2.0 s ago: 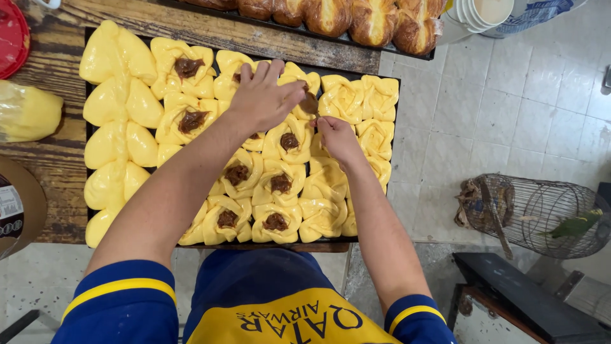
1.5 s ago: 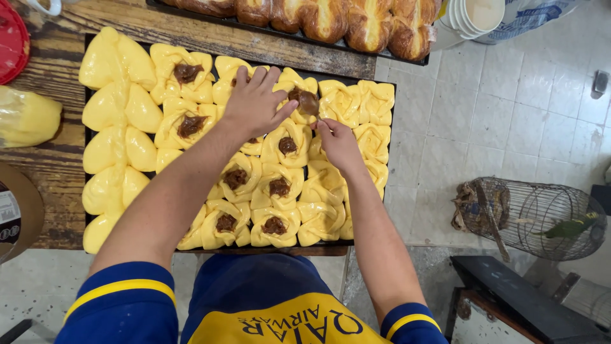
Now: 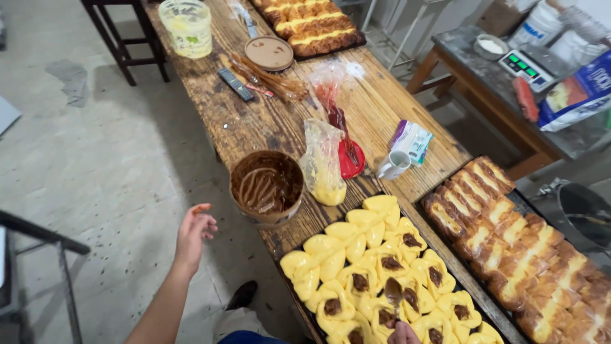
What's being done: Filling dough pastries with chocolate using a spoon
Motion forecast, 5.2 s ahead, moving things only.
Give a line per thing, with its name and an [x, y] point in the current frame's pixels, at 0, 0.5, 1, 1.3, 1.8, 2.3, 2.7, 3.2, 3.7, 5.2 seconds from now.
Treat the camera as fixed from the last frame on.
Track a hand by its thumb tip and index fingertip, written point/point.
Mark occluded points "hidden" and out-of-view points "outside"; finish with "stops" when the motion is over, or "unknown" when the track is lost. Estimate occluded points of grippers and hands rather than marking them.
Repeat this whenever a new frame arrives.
metal spoon: hidden hidden [355, 250] [313, 217] [316, 196] [293, 188] hidden hidden hidden [307, 218]
brown tub of chocolate filling: [267, 188] [267, 188] [267, 188] [275, 196] [286, 211] [287, 208] [287, 209] [287, 213] [285, 214] [260, 218]
left hand: [205, 216]/[209, 207] [48, 129]/[83, 114] [222, 163]/[228, 160] [229, 162]/[233, 155] [224, 176]/[228, 166] [255, 148]/[258, 140] [255, 147]/[262, 140] [256, 150]/[262, 141] [252, 152]/[257, 141] [277, 211]/[301, 194]

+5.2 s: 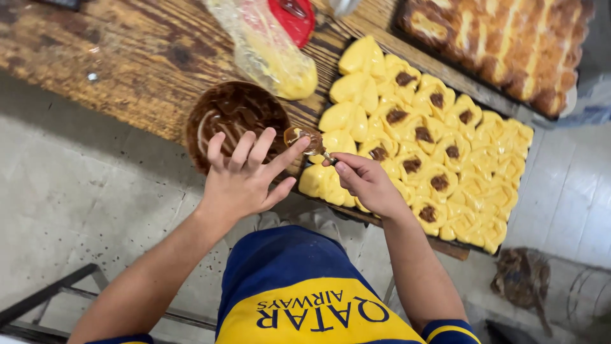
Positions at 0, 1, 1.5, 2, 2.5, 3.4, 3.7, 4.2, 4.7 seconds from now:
metal spoon: [316, 149] [477, 228] [490, 246] [499, 255] [511, 258] [477, 240] [481, 242] [510, 250] [457, 202]
left hand: [293, 181]/[305, 141] [482, 226]/[487, 209] [504, 258]/[519, 239] [496, 256]/[512, 237] [495, 244]/[498, 229] [483, 232]/[473, 221] [473, 244]/[471, 226] [473, 231]/[476, 219] [352, 229]/[342, 204]
right hand: [340, 165]/[324, 155] [487, 243]/[475, 235] [500, 261]/[489, 249] [509, 271]/[499, 258] [520, 278]/[509, 266] [485, 248]/[474, 243] [491, 253]/[480, 250] [521, 269]/[507, 261] [475, 215]/[461, 216]

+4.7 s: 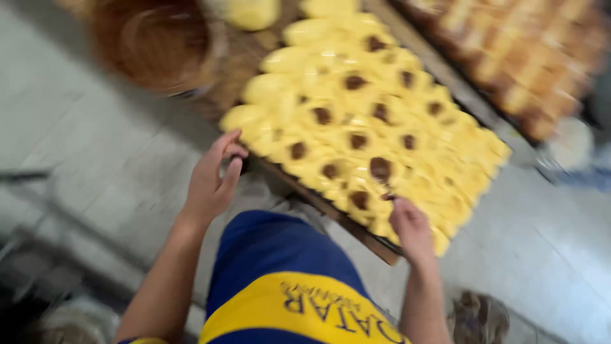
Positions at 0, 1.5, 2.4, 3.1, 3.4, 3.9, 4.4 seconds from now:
metal spoon: [386, 183] hidden hidden [135, 3] [193, 28] [334, 149] [425, 223]
brown tub of chocolate filling: [158, 43] [199, 55] [195, 47] [183, 69] stops
left hand: [238, 158]/[237, 128] outside outside outside outside [281, 117]/[302, 93] [417, 217]/[446, 211]
right hand: [398, 201]/[385, 200] outside outside/[174, 14] [152, 5]/[149, 20] [212, 41]/[202, 39] [340, 169]/[324, 164] [427, 239]/[416, 235]

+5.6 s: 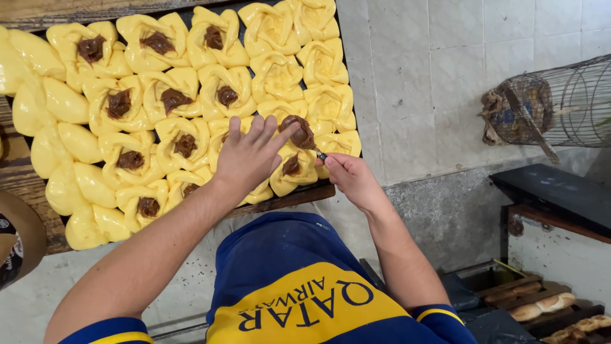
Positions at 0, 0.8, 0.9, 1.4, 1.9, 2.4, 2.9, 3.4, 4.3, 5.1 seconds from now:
metal spoon: [311, 146] [319, 148] [315, 149] [296, 138] [317, 151] [331, 158] [310, 149] [82, 192] hidden hidden
brown tub of chocolate filling: [17, 239] [17, 239] [17, 239] [17, 239] [17, 239] [17, 239] [17, 239] [17, 239] outside outside
left hand: [274, 151]/[294, 124] [276, 132]/[277, 118] [277, 130]/[280, 120] [267, 116]/[277, 125] [276, 139]/[276, 122] [283, 148]/[281, 129] [104, 207]/[122, 185] outside outside outside
right hand: [328, 160]/[316, 159] [335, 162]/[324, 169] [330, 161]/[321, 171] [304, 147]/[302, 151] [331, 160]/[326, 164] [347, 171]/[336, 173] [326, 164]/[317, 167] [96, 196]/[109, 188] outside outside

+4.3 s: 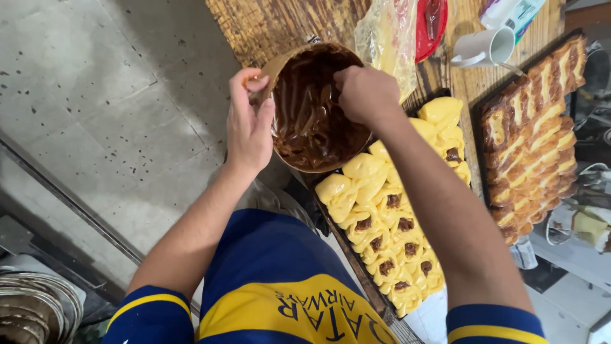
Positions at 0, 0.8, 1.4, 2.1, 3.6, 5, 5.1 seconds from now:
metal spoon: hidden hidden hidden hidden [356, 146] [453, 293] [451, 291]
brown tub of chocolate filling: [316, 108] [314, 112] [312, 108] [312, 109] [292, 118] stops
left hand: [270, 101]/[257, 75] [265, 102]/[258, 73] [262, 103]/[254, 74] [267, 108]/[254, 79] [264, 130]/[272, 85] [446, 289]/[467, 289] [445, 285]/[466, 285]
right hand: [347, 91]/[336, 94] [312, 87]/[305, 95] [339, 99]/[333, 98] [319, 100]/[318, 108] [382, 162]/[362, 154] [453, 307]/[446, 294] [452, 306]/[445, 293]

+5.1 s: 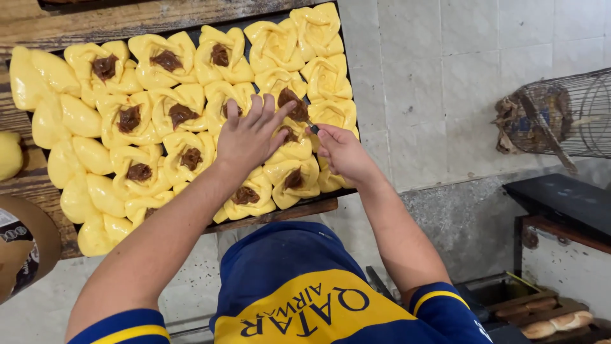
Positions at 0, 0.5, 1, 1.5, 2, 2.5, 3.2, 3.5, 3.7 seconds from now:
metal spoon: [305, 119] [318, 120] [298, 107] [313, 106] [307, 115] [63, 205] outside hidden hidden
left hand: [286, 129]/[292, 99] [282, 108]/[280, 82] [269, 79]/[280, 90] [282, 118]/[271, 99] [132, 174]/[145, 142] outside outside outside outside
right hand: [323, 132]/[312, 125] [332, 134]/[322, 127] [311, 116]/[306, 124] [322, 117]/[319, 115] [323, 132]/[316, 128] [73, 203]/[92, 202] outside outside outside/[1, 266]

